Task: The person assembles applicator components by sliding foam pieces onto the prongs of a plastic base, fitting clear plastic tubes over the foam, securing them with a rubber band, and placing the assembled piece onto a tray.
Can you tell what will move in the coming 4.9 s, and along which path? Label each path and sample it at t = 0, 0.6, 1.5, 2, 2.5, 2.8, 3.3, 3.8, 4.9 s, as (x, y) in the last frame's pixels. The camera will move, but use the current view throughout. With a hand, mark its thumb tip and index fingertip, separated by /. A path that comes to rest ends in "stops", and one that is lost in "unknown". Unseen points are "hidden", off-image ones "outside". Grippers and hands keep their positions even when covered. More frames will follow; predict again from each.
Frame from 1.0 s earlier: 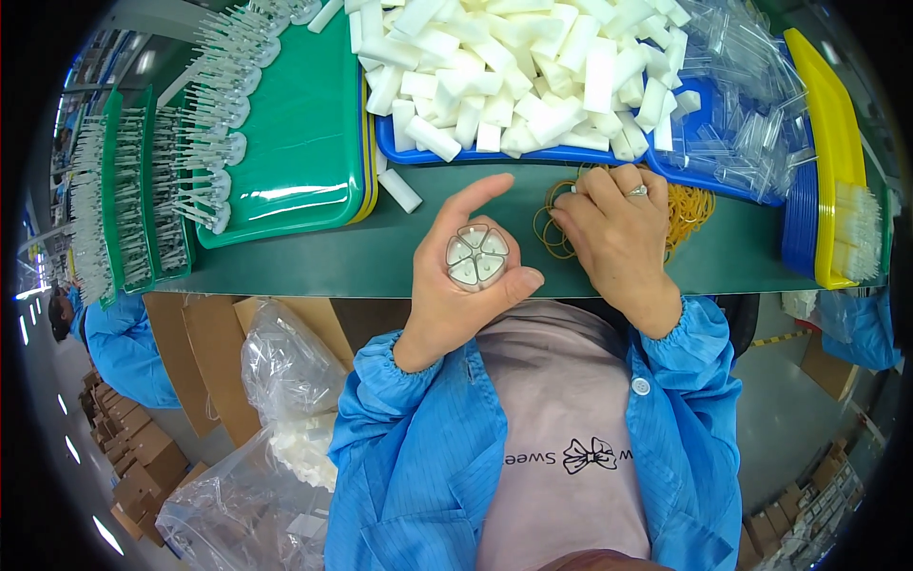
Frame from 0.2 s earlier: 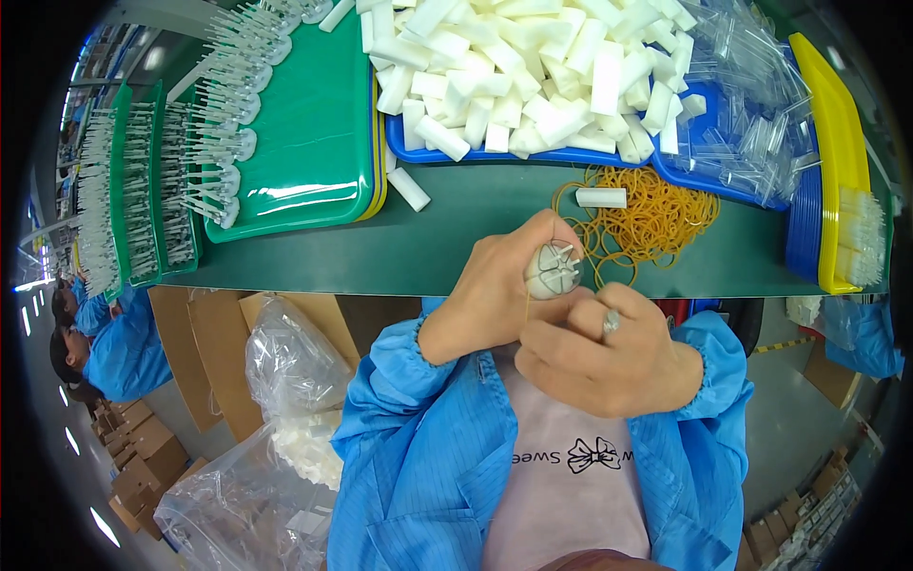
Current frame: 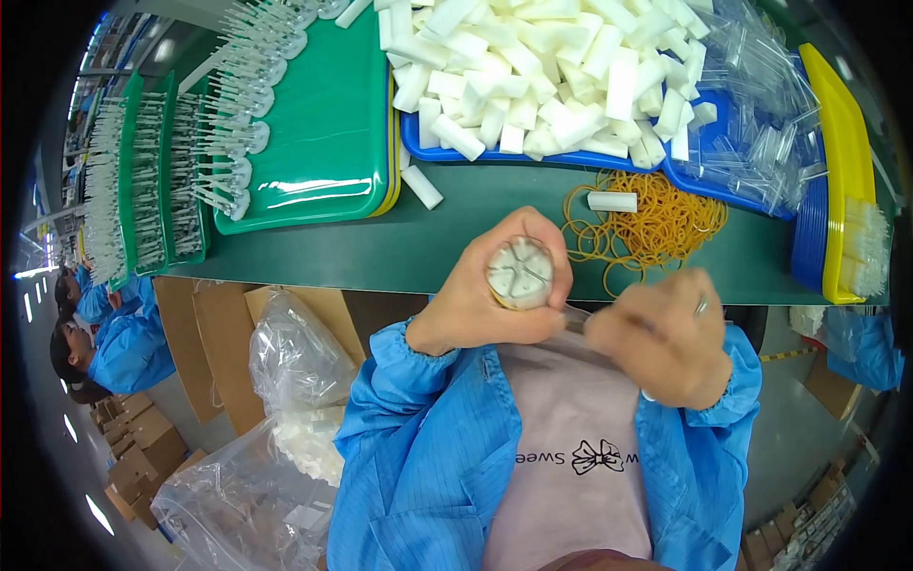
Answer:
foam applicator assembly with clear tubes: (519, 273) (523, 304) (581, 296) (586, 314) (586, 319) (586, 309) (570, 293) (564, 289) (580, 303)
yellow rubber band: (511, 305) (572, 297) (581, 311) (584, 333) (582, 339) (582, 331) (565, 314) (563, 304) (576, 328)
left hand: (558, 323)/(560, 258) (433, 243)/(555, 205) (559, 369)/(521, 193) (557, 388)/(538, 227) (561, 392)/(551, 229) (558, 391)/(532, 226) (576, 352)/(548, 194) (537, 261)/(556, 201) (552, 266)/(591, 227)
right hand: (599, 335)/(607, 331) (637, 311)/(607, 225) (592, 382)/(619, 231) (589, 374)/(606, 261) (588, 373)/(607, 274) (585, 380)/(614, 255) (581, 336)/(597, 256) (578, 353)/(600, 244) (580, 358)/(604, 258)

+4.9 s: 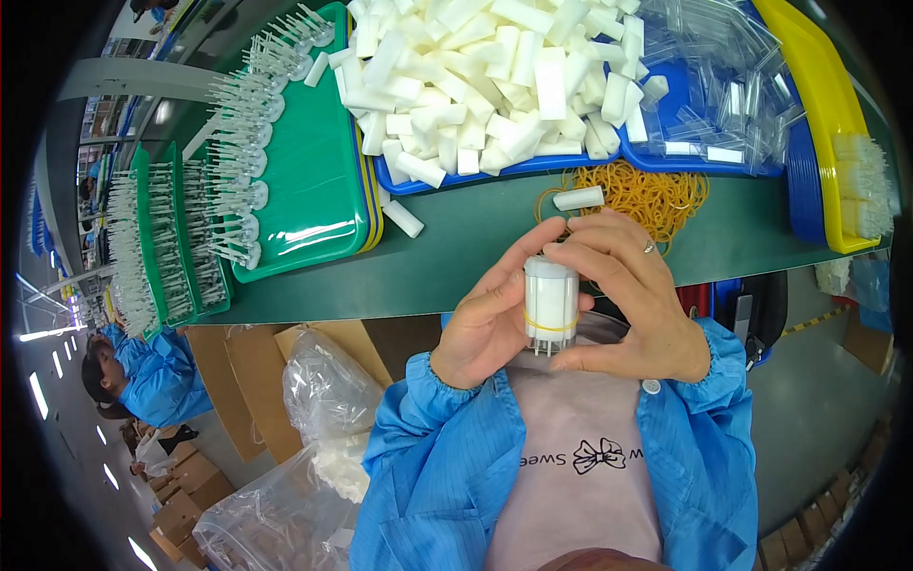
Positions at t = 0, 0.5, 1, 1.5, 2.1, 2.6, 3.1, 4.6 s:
foam applicator assembly with clear tubes: (551, 301) (546, 290) (557, 270) (597, 293) (799, 208) hidden (840, 143) hidden
yellow rubber band: (551, 325) (551, 313) (556, 278) (605, 303) (815, 216) hidden hidden hidden
pronged plastic base: (240, 254) (240, 254) (240, 254) (240, 254) (240, 254) (240, 254) (221, 247) (523, 308)
white foam piece in clear tube: (578, 198) (578, 198) (578, 198) (578, 198) (578, 198) (578, 198) (578, 198) (580, 232)
left hand: (515, 271)/(560, 227) (516, 271)/(536, 217) (550, 305)/(543, 217) (570, 292)/(585, 234) (440, 297)/(439, 268) (249, 254)/(241, 246) (227, 253)/(225, 245) (515, 338)/(512, 314)
right hand: (564, 354)/(557, 255) (559, 355)/(550, 252) (564, 323)/(570, 259) (564, 335)/(576, 268) (789, 238)/(812, 177) unknown

